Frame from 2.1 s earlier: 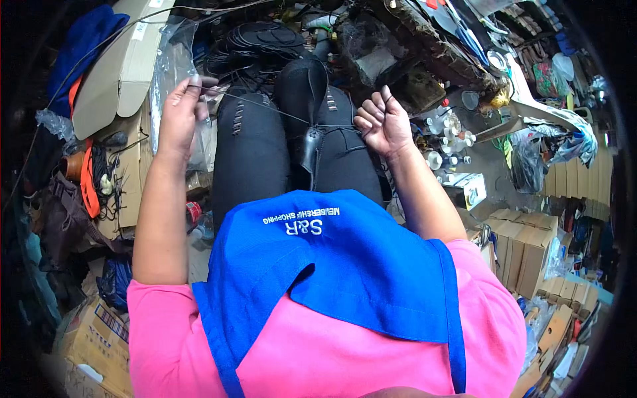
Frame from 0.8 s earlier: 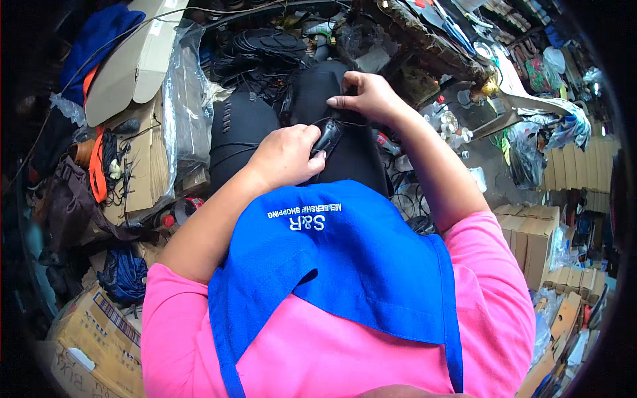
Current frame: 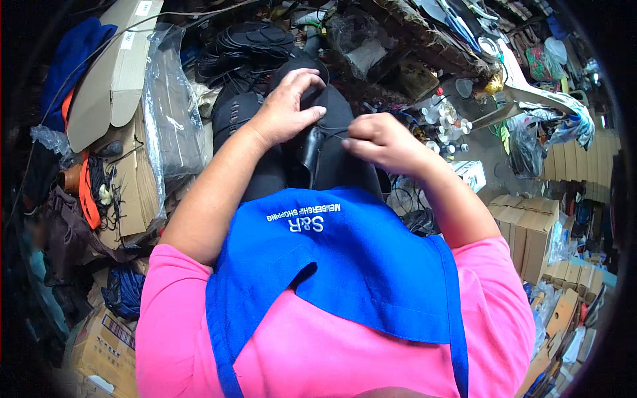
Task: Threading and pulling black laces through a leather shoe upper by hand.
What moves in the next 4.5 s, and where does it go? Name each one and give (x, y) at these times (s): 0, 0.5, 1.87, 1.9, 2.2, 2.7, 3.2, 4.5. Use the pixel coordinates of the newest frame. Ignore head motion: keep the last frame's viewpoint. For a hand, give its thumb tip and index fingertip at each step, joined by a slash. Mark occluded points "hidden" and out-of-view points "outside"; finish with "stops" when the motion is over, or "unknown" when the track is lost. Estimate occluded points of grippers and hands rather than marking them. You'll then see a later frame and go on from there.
black lace with needles: (335, 131) (329, 126) (322, 124) (322, 125) (317, 123) (306, 124) stops
left hand: (323, 111)/(323, 87) (305, 109)/(312, 93) (303, 120)/(319, 102) (302, 120)/(318, 102) (301, 116)/(317, 86) (195, 122)/(205, 104) (279, 125)/(289, 115) (291, 123)/(301, 119)
right hand: (346, 150)/(364, 144) (351, 133)/(333, 120) (337, 127)/(329, 119) (339, 128)/(331, 119) (325, 129)/(323, 118) (341, 142)/(321, 122) (347, 130)/(323, 120) (335, 131)/(317, 120)

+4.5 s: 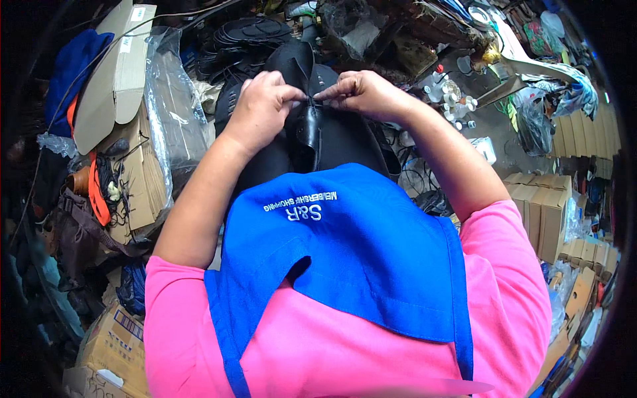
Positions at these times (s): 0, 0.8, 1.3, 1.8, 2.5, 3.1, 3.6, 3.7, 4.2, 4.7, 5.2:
black leather shoe upper: (303, 103) (303, 101) (301, 100) (299, 95) (255, 125) (298, 99) (300, 95) (298, 97) stops
black lace with needles: (310, 101) (310, 103) (320, 102) (323, 93) (281, 120) (319, 105) (277, 105) (271, 106) (295, 98) (302, 95) (309, 97)
left hand: (292, 104)/(301, 99) (304, 102)/(302, 96) (291, 104)/(292, 98) (288, 105)/(289, 99) (215, 145)/(217, 142) (282, 106)/(285, 103) (185, 151)/(186, 147) (174, 136)/(172, 133) (208, 144)/(209, 140) (139, 146)/(133, 128) (212, 119)/(207, 130)
right hand: (336, 109)/(318, 99) (316, 105)/(321, 98) (342, 116)/(349, 109) (344, 78)/(343, 67) (392, 97)/(383, 87) (315, 81)/(311, 67) (308, 97)/(311, 87) (305, 81)/(297, 71) (381, 107)/(373, 99) (420, 120)/(417, 101) (344, 98)/(357, 105)

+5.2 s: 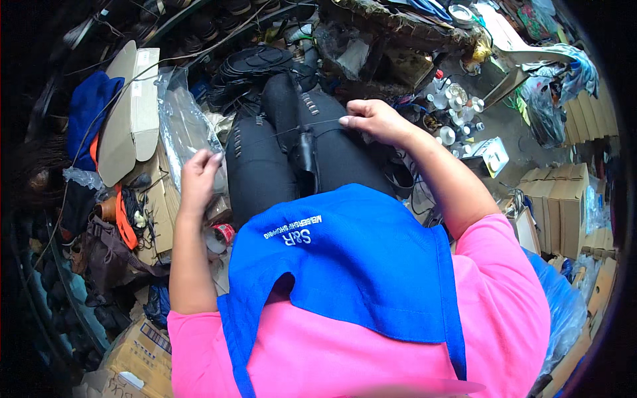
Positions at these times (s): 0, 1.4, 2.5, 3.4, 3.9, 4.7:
black leather shoe upper: (295, 127) (300, 131) (295, 129) (295, 129) (292, 114) (322, 130)
black lace with needles: (309, 124) (306, 128) (304, 126) (297, 128) (326, 134) (326, 134)
left hand: (222, 154)/(219, 164) (297, 132)/(302, 121) (283, 154)/(277, 121) (202, 123)/(218, 135) (330, 170)/(297, 140) (293, 161)/(304, 147)
right hand: (340, 122)/(354, 126) (325, 132)/(317, 125) (318, 118)/(316, 110) (378, 96)/(369, 107) (305, 109)/(309, 65) (336, 123)/(357, 129)

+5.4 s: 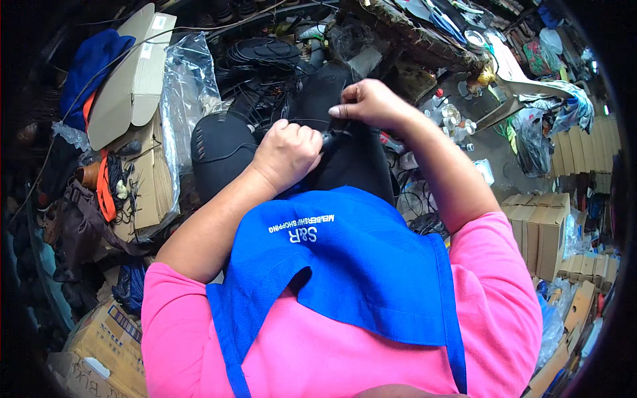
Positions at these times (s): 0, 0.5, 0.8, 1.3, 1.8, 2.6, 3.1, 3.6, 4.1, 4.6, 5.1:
black leather shoe upper: (320, 112) (314, 112) (313, 115) (314, 119) (313, 127) (314, 122) (312, 119) (314, 123) (312, 122) (314, 116) (311, 115)
black lace with needles: (336, 129) (336, 129) (336, 129) (335, 123) (340, 127) (337, 126) (332, 123) (335, 127) (333, 125) (319, 123) (287, 121)
left hand: (314, 156)/(309, 145) (326, 154)/(314, 142) (334, 150)/(316, 137) (308, 110)/(300, 99) (331, 116)/(332, 89) (323, 111)/(328, 100) (318, 112)/(328, 107) (318, 117)/(331, 108) (316, 118)/(331, 106) (304, 131)/(303, 121) (172, 114)/(177, 106)
right hand: (333, 113)/(350, 112) (321, 109)/(334, 100) (326, 109)/(338, 102) (334, 98)/(347, 86) (363, 135)/(373, 133) (358, 125)/(346, 117) (349, 132)/(340, 122) (348, 124)/(336, 119) (341, 126)/(332, 119) (325, 114)/(335, 88) (325, 113)/(338, 84)

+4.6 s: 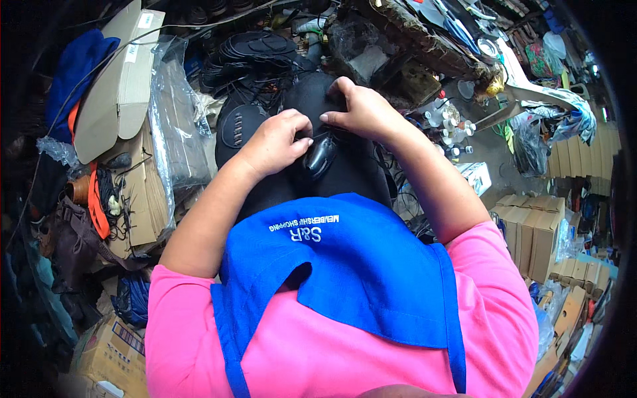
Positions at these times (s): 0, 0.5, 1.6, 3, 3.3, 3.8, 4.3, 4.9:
black lace with needles: (320, 131) (287, 128) (331, 130) (327, 128) (334, 130) (344, 128) (327, 129) (329, 129)
left hand: (305, 140)/(304, 129) (162, 122)/(168, 113) (301, 129)/(317, 122) (305, 130)/(301, 126) (310, 125)/(312, 118) (308, 126)/(308, 124) (292, 128)/(295, 126) (167, 35)/(193, 49)
right hand: (327, 121)/(338, 92) (327, 121)/(342, 89) (358, 133)/(341, 127) (346, 133)/(350, 132) (348, 154)/(357, 135) (378, 115)/(378, 109) (355, 132)/(348, 130) (412, 64)/(393, 66)

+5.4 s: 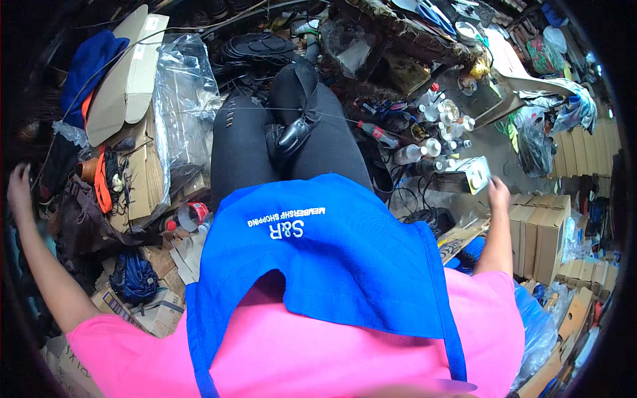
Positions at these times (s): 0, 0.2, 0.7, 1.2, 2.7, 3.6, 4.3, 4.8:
black leather shoe upper: (294, 109) (294, 109) (303, 117) (305, 120) (303, 111) (300, 112) (301, 115) (305, 115)
black lace with needles: (304, 111) (317, 113) (326, 117) (327, 122) (313, 116) (319, 116) (324, 121) (336, 124)
left hand: (28, 163)/(25, 160) (118, 110)/(118, 94) (306, 112)/(314, 96) (309, 116)/(318, 108) (297, 118)/(303, 103) (232, 55)/(233, 83) (312, 97)/(309, 67) (322, 100)/(325, 75)
right hand: (489, 180)/(490, 176) (460, 186)/(456, 178) (336, 117)/(333, 109) (341, 123)/(338, 117) (321, 118)/(321, 111) (382, 81)/(371, 96) (335, 122)/(342, 113) (361, 130)/(358, 126)

